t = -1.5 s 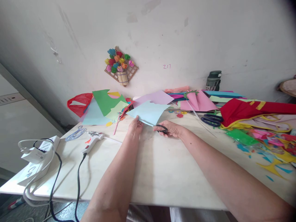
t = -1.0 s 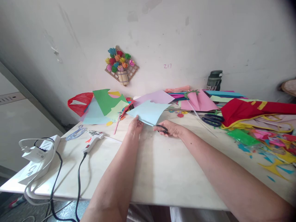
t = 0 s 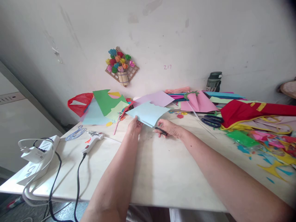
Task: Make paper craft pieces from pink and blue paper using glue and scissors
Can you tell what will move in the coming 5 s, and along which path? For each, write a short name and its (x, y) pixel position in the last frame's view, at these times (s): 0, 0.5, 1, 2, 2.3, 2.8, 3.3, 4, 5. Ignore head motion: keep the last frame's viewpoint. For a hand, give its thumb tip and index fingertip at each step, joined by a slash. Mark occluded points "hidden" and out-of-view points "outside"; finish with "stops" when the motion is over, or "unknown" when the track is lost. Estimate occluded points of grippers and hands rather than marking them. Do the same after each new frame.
right hand: (153, 130)/(158, 126) (153, 132)/(151, 123) (153, 129)/(156, 133) (154, 126)/(153, 131) stops

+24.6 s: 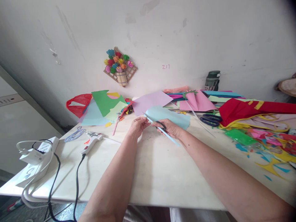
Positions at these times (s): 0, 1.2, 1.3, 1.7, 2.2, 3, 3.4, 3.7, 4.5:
light blue paper sheet: (168, 117) (169, 118) (170, 122) stops
small black-handled scissors: (157, 123) (157, 123) (158, 123) (163, 117) (164, 122) (165, 124) stops
narrow light blue paper strip: (163, 131) (162, 134) (161, 131) (149, 126) (147, 134) (147, 143) (148, 132) (149, 130) (144, 131)
left hand: (147, 118)/(146, 119) (147, 119)/(146, 120) (145, 119)/(145, 119) (139, 118)/(140, 117) (143, 119)/(142, 119) (148, 118)/(146, 120) (153, 116)/(153, 121) (158, 119)/(158, 124) (153, 119)/(156, 122)
right hand: (154, 123)/(153, 127) (153, 124)/(157, 128) (154, 122)/(158, 126) (159, 117)/(160, 120) (166, 123)/(166, 122) (157, 119)/(158, 121) (159, 116)/(159, 117) (160, 116)/(154, 113) (155, 119)/(155, 122)

